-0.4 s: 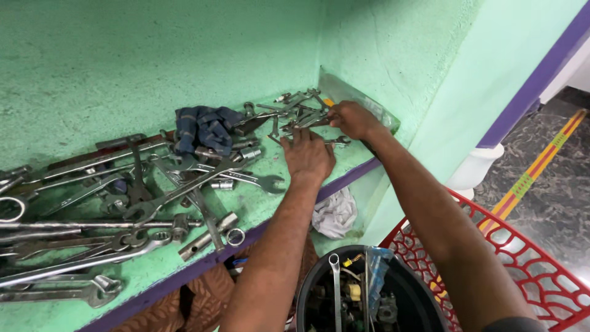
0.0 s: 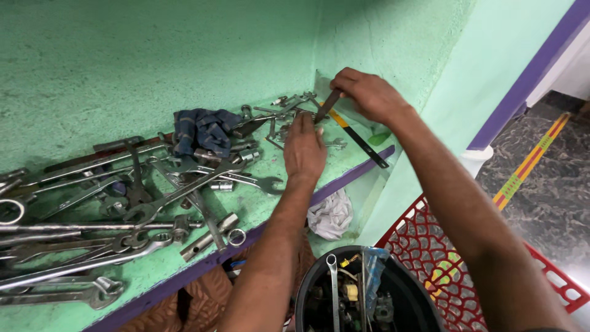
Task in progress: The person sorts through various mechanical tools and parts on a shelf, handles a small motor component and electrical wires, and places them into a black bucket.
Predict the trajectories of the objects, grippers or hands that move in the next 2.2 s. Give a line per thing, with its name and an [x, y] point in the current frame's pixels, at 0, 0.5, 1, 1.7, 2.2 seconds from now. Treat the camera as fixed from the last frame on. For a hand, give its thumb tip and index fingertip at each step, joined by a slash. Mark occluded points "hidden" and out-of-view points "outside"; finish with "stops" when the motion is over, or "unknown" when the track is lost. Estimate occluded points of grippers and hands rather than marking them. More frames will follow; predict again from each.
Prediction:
dark steel chisel: [326, 107] [349, 114] [384, 217] [365, 316] [364, 323]
left hand: [320, 130]/[307, 112] [346, 137]/[347, 121] [369, 221]/[363, 208] [345, 273]/[344, 270] [346, 273]/[344, 270]
right hand: [342, 94]/[334, 86] [365, 98]/[369, 82] [388, 206]/[383, 205] [357, 294]/[361, 290] [363, 304]/[366, 302]

